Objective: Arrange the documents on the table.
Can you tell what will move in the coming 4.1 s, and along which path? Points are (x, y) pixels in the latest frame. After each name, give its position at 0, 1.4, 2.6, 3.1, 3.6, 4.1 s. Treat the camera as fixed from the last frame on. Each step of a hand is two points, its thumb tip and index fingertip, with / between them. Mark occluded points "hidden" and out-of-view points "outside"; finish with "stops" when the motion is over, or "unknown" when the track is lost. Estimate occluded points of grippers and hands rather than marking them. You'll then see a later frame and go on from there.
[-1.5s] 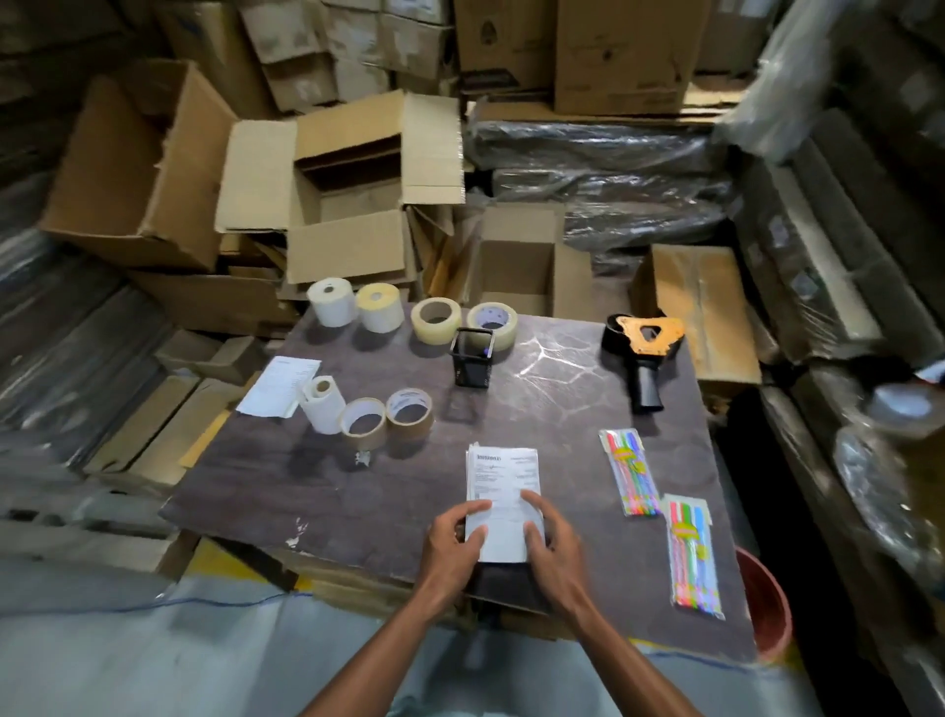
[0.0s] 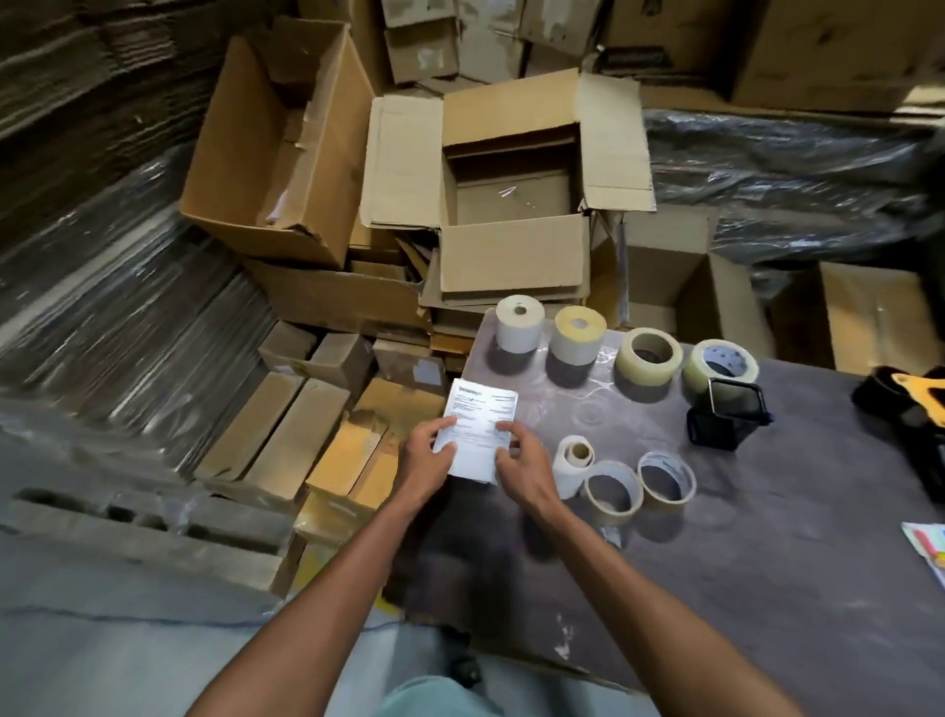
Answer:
left hand: (448, 448)/(451, 422) (457, 452)/(457, 421) (449, 464)/(436, 423) (498, 559)/(500, 524) (661, 647)/(664, 614) (835, 660)/(841, 632)
right hand: (505, 455)/(497, 430) (502, 442)/(504, 429) (493, 486)/(519, 452) (536, 546)/(541, 515) (716, 644)/(709, 612) (893, 677)/(883, 649)

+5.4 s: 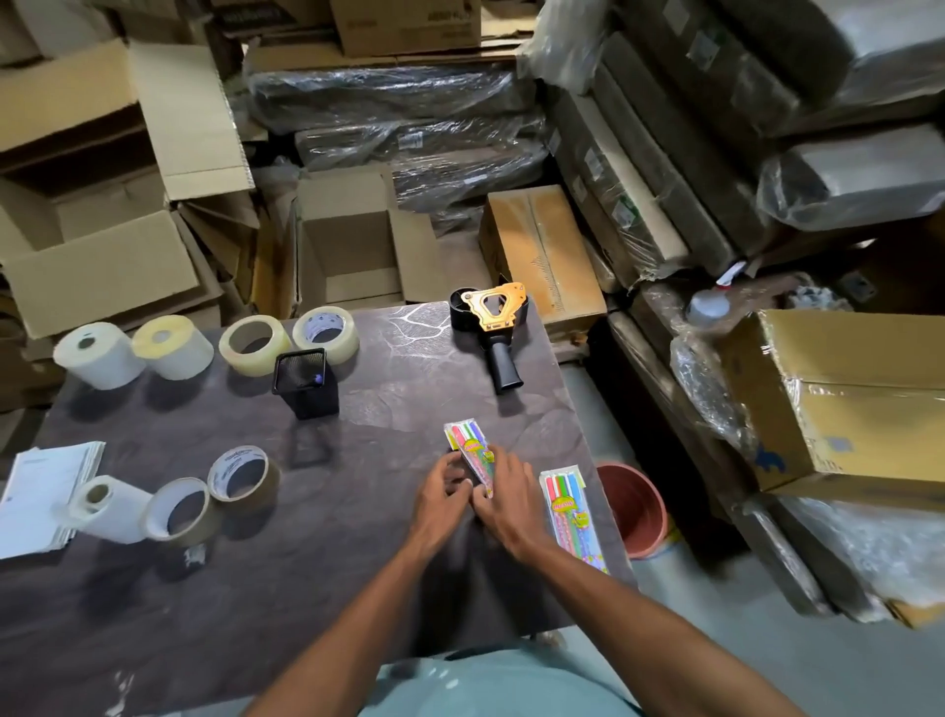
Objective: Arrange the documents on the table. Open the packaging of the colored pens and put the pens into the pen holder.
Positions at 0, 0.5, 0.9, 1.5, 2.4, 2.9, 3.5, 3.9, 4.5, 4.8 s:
clear pen packet with yellow header: (472, 449) (436, 468) (412, 487) (402, 499) (417, 494) (413, 489) (410, 481) (433, 460) (429, 448) (422, 449)
left hand: (467, 487)/(464, 459) (440, 493)/(422, 463) (413, 525)/(402, 485) (402, 532)/(400, 495) (421, 532)/(428, 490) (415, 512)/(421, 482) (412, 508)/(395, 463) (436, 498)/(437, 451) (425, 468)/(427, 442) (425, 458)/(424, 427)
right hand: (484, 493)/(493, 457) (449, 489)/(451, 467) (431, 512)/(427, 493) (419, 554)/(428, 525) (442, 535)/(448, 524) (455, 537)/(460, 537) (456, 530)/(447, 532) (467, 493)/(449, 498) (462, 484)/(454, 486) (460, 469)/(450, 482)

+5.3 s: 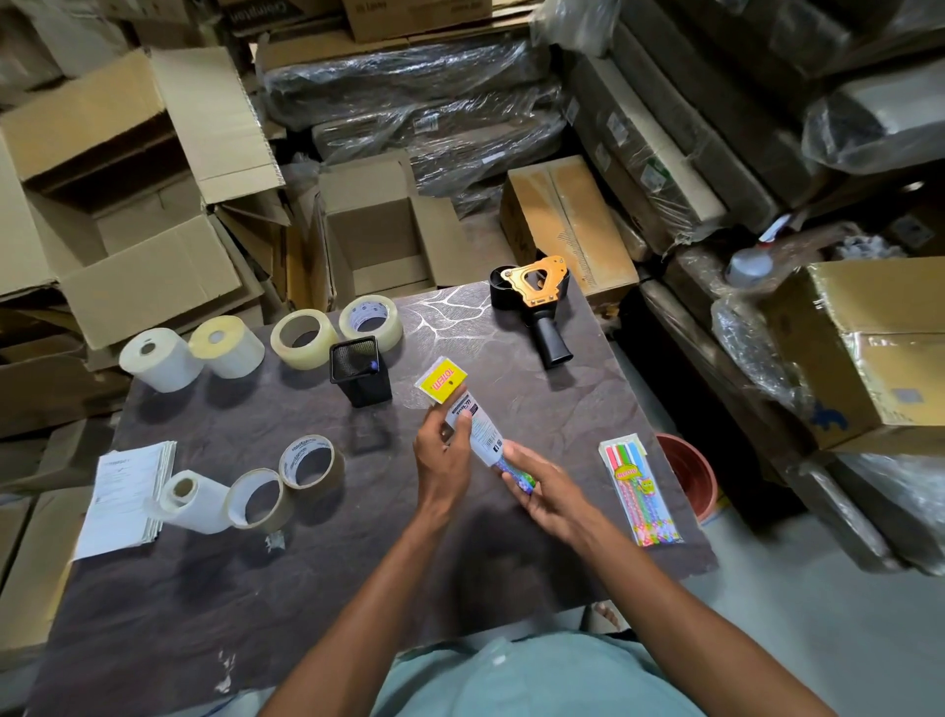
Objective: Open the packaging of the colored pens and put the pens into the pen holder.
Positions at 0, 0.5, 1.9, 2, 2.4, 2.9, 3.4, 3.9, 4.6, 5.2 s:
clear pen packet with yellow header: (470, 417) (454, 425) (435, 476) (434, 477) (430, 476) (441, 482) stops
clear pen packet with yellow header: (639, 489) (639, 489) (639, 489) (639, 489) (639, 489) (639, 489) (631, 472) (622, 448) (509, 442) (479, 439)
bunch of colored pens: (517, 473) (516, 473) (517, 435) stops
left hand: (463, 413)/(465, 395) (434, 422)/(440, 412) (438, 485)/(443, 461) (439, 487)/(444, 463) (444, 484)/(447, 472) (488, 480)/(497, 471) (557, 487)/(566, 480) (566, 465)/(567, 447) (505, 450)/(508, 420) (482, 450)/(476, 417)
right hand: (504, 453)/(499, 447) (512, 461)/(510, 452) (532, 448)/(541, 446) (536, 451)/(542, 450) (533, 456)/(545, 442) (579, 466)/(581, 446) (605, 502)/(610, 481) (618, 449)/(627, 445) (534, 452)/(528, 427) (500, 488)/(502, 450)

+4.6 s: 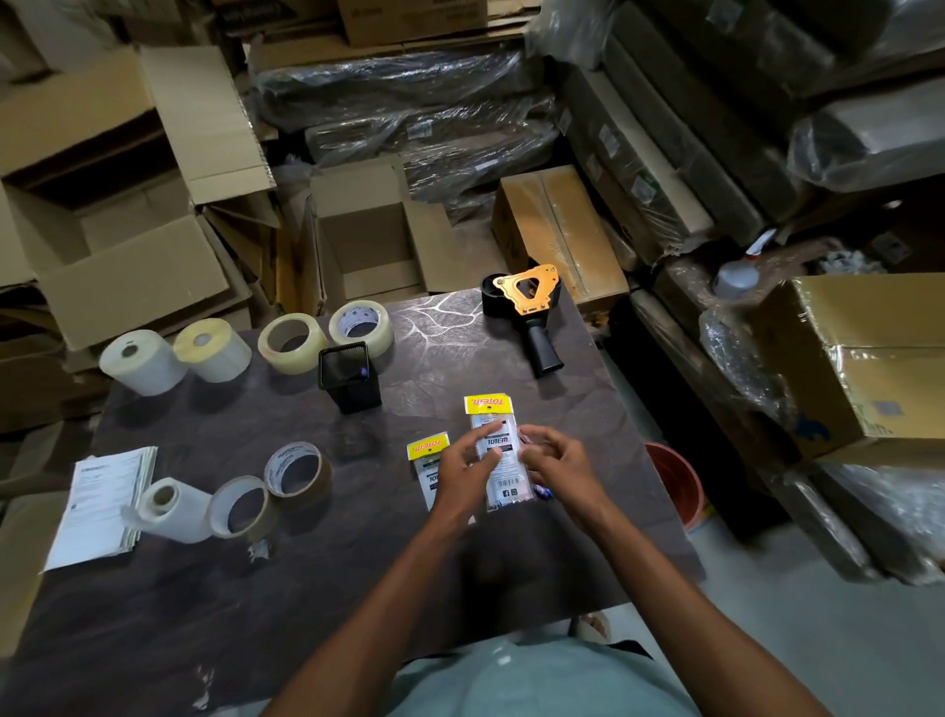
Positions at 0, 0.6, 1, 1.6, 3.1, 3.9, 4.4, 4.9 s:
clear pen packet with yellow header: (499, 451) (469, 448) (458, 452) (449, 450) (477, 415) (446, 405) (428, 409) (405, 402)
left hand: (495, 458)/(499, 428) (472, 458)/(466, 426) (465, 464)/(458, 431) (458, 461)/(450, 429) (476, 444)/(494, 400) (446, 411)/(449, 378) (426, 413)/(427, 383) (403, 409)/(403, 379)
right hand: (524, 461)/(518, 436) (490, 498)/(492, 459) (486, 495)/(492, 480) (486, 492)/(486, 487) (508, 446)/(480, 450) (490, 442)/(486, 438) (505, 459)/(501, 452) (532, 477)/(527, 472)

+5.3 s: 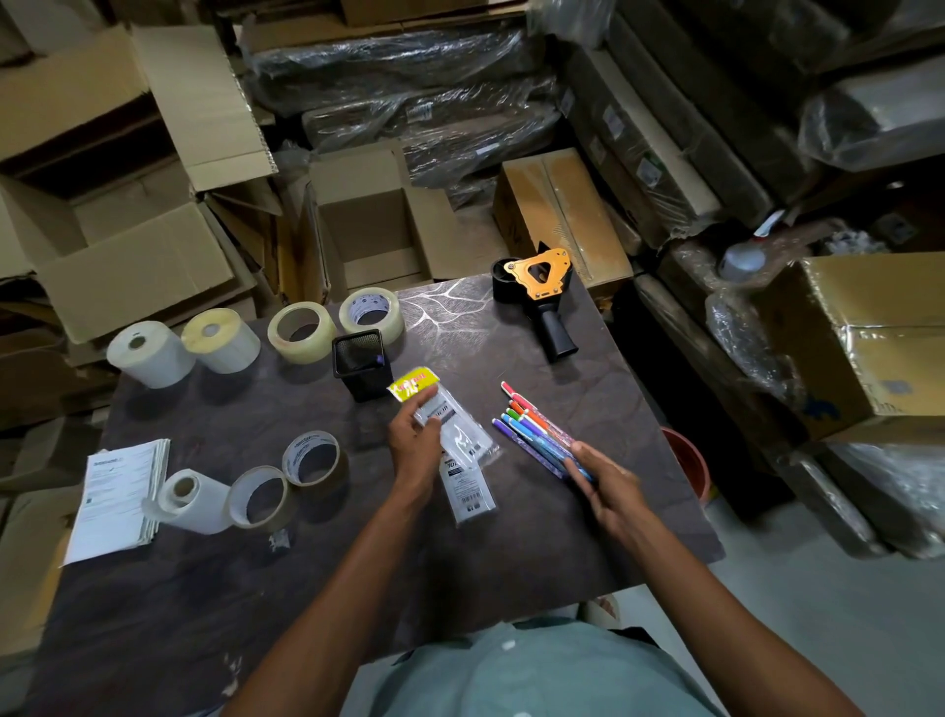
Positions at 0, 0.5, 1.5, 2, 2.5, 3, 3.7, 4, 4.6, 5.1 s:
clear pen packet with yellow header: (446, 420) (467, 459) (455, 462) stops
bunch of colored pens: (529, 421) (529, 421) (529, 421) (536, 433) (535, 445) (537, 453) (540, 456) (545, 455) (559, 406) (590, 376)
bunch of colored pens: (543, 442) (533, 439) (530, 462) (526, 464) (525, 467) (525, 467) (529, 468) (533, 465) (550, 408) (582, 378)
left hand: (436, 422)/(433, 390) (452, 472)/(464, 439) (498, 484)/(480, 448) (538, 477)/(524, 441) (527, 485)/(509, 444) (520, 477)/(534, 450) (515, 468)/(533, 446) (519, 469)/(533, 448) (549, 484)/(547, 456) (527, 499)/(534, 472)
right hand: (573, 452)/(572, 450) (557, 444)/(558, 442) (555, 442)/(556, 433) (547, 444)/(539, 436) (522, 462)/(533, 456) (517, 466)/(529, 463) (522, 468)/(523, 464) (520, 464)/(524, 453) (535, 408)/(541, 405) (568, 373)/(568, 379)

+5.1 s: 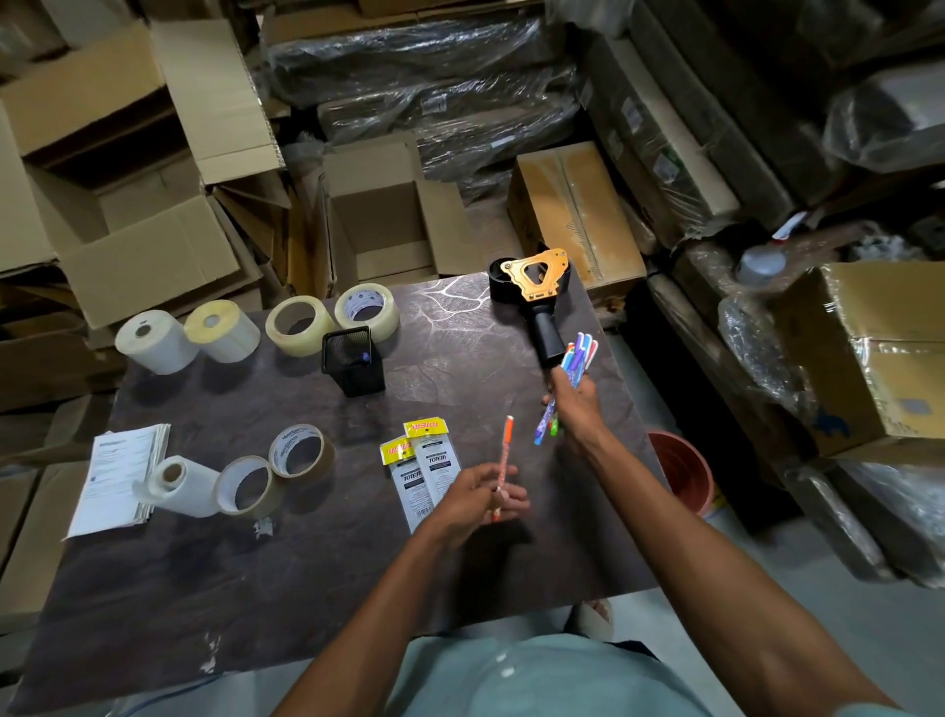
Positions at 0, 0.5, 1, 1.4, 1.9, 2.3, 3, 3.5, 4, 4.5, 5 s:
bunch of colored pens: (567, 384) (515, 416) (507, 411) (507, 417) (525, 415) (487, 380) (349, 283) (342, 298) (341, 343) stops
bunch of colored pens: (567, 384) (515, 416) (507, 411) (507, 417) (525, 415) (487, 380) (349, 282) (342, 298) (341, 343) stops
left hand: (503, 503)/(513, 477) (498, 467)/(522, 434) (490, 436)/(504, 398) (501, 457)/(510, 414) (502, 459)/(509, 408) (428, 413)/(428, 394) (336, 401)/(334, 390) (360, 383)/(317, 344) (353, 389)/(325, 339) (352, 397)/(334, 360) (366, 420)/(345, 401)
right hand: (553, 378)/(552, 385) (483, 417)/(496, 413) (488, 420)/(488, 399) (496, 437)/(500, 421) (505, 424)/(506, 416) (459, 393)/(458, 391) (323, 292)/(325, 296) (316, 306)/(331, 301) (330, 292)/(335, 307) (398, 323)/(385, 331) (429, 405)/(425, 404)

